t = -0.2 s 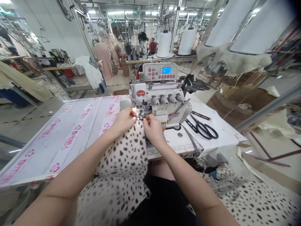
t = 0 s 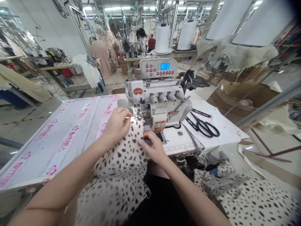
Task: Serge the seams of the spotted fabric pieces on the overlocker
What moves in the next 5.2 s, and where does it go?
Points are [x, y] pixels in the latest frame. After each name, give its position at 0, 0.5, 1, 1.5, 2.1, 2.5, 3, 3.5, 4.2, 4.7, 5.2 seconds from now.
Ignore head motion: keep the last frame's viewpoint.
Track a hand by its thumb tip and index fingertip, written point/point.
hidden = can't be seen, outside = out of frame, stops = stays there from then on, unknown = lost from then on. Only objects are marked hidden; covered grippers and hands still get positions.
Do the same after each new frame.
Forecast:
cream black-spotted fabric piece: [125, 153] [127, 152] [128, 147] [127, 139] [121, 137] [120, 134] [123, 123] [128, 121] [128, 119] [129, 120] [127, 126]
left hand: [130, 119]/[133, 119] [134, 125]/[136, 124] [130, 115]/[130, 117] [123, 142]/[117, 133] [111, 129]/[106, 123] [110, 117]/[105, 112] [113, 112]/[102, 102] [135, 132]/[142, 127] [134, 131]/[140, 126] [134, 135]/[142, 128] [126, 147]/[136, 143]
right hand: [140, 139]/[142, 140] [141, 159]/[141, 166] [138, 160]/[139, 158] [136, 163]/[138, 161] [134, 168]/[132, 162] [138, 147]/[143, 157] [131, 143]/[132, 143] [132, 148]/[138, 158] [133, 148]/[136, 155] [135, 149]/[140, 156] [138, 156]/[137, 159]

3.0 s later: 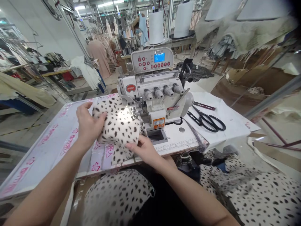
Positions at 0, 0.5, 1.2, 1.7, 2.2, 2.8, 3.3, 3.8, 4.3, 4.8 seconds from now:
cream black-spotted fabric piece: [118, 124] [122, 122] [122, 119] [123, 121] [121, 127] [116, 131] [118, 127] [118, 120] [116, 115] [107, 110]
left hand: [107, 113]/[95, 104] [131, 133]/[138, 126] [129, 132]/[136, 126] [130, 136]/[138, 128] [122, 149]/[131, 145] [119, 162]/[128, 159] [122, 161]/[127, 161] [116, 138]/[132, 130] [114, 130]/[130, 122] [119, 122]/[128, 117]
right hand: [127, 145]/[129, 145] [127, 150]/[135, 160] [129, 149]/[133, 157] [131, 150]/[137, 158] [134, 158]/[134, 162] [133, 165]/[127, 168] [133, 164]/[124, 161] [135, 161]/[128, 164] [139, 137]/[136, 139] [144, 134]/[140, 135]

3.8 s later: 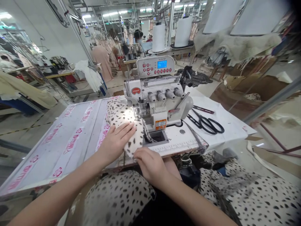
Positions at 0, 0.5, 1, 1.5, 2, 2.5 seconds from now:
cream black-spotted fabric piece: [124, 120] [122, 115] [113, 110] [111, 108] [118, 171] [110, 209]
left hand: [122, 137]/[136, 130] [119, 129]/[135, 122] [124, 122]/[132, 117] [121, 112]/[128, 106] [106, 168]/[112, 150] [48, 207]/[58, 204]
right hand: [140, 157]/[133, 161] [143, 136]/[140, 138] [148, 134]/[144, 135] [149, 141]/[148, 141] [132, 156]/[132, 160] [155, 179]/[160, 187]

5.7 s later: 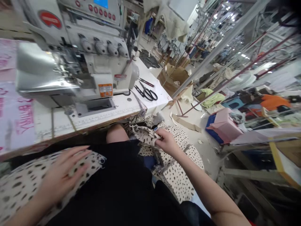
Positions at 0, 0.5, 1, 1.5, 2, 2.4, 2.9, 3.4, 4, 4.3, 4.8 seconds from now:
cream black-spotted fabric piece: [145, 136] [111, 160] [106, 158] [101, 160] [99, 158] [43, 146] outside [34, 131] [38, 128] [45, 126] [46, 122]
left hand: [97, 163]/[99, 148] [90, 164]/[102, 160] [93, 168]/[108, 168] [94, 147]/[92, 148] [88, 139]/[94, 139] outside unknown
right hand: [157, 140]/[155, 140] [119, 164]/[125, 156] [106, 135]/[111, 134] [103, 147]/[90, 149] [97, 148]/[93, 141] [89, 157]/[90, 141] [59, 143]/[65, 149] [77, 140]/[76, 139] [67, 80]/[76, 85] [75, 79]/[76, 82] [77, 90]/[77, 91]

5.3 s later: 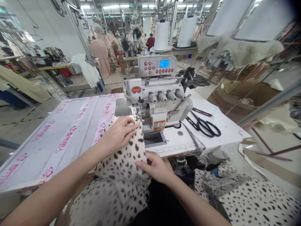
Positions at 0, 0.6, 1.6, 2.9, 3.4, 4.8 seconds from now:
cream black-spotted fabric piece: [126, 156] [119, 140] [114, 137] [125, 125] [124, 123] [122, 129]
left hand: [134, 131]/[141, 125] [107, 143]/[108, 136] [92, 114]/[98, 114] [133, 134]/[140, 127] [132, 129]/[140, 124] [122, 163]/[128, 154]
right hand: [137, 163]/[137, 165] [135, 168]/[135, 164] [135, 157]/[142, 165] [131, 151]/[141, 158] [135, 138]/[145, 145] [133, 160]/[128, 163]

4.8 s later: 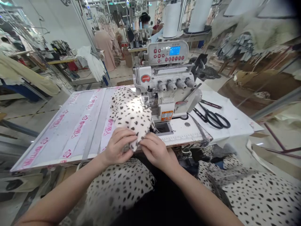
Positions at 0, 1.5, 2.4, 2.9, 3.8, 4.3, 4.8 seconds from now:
cream black-spotted fabric piece: [132, 116] [135, 108] [130, 102] [123, 97] [112, 121] [112, 146] [127, 149]
left hand: [132, 146]/[139, 138] [141, 120]/[142, 120] [141, 115]/[143, 113] [140, 107]/[141, 108] [125, 135]/[132, 133] [98, 138]/[105, 131] [110, 122]/[113, 120]
right hand: [143, 144]/[138, 147] [137, 151]/[132, 152] [150, 130]/[146, 131] [150, 115]/[146, 115] [151, 131]/[147, 132] [129, 160]/[130, 148] [142, 154]/[142, 153]

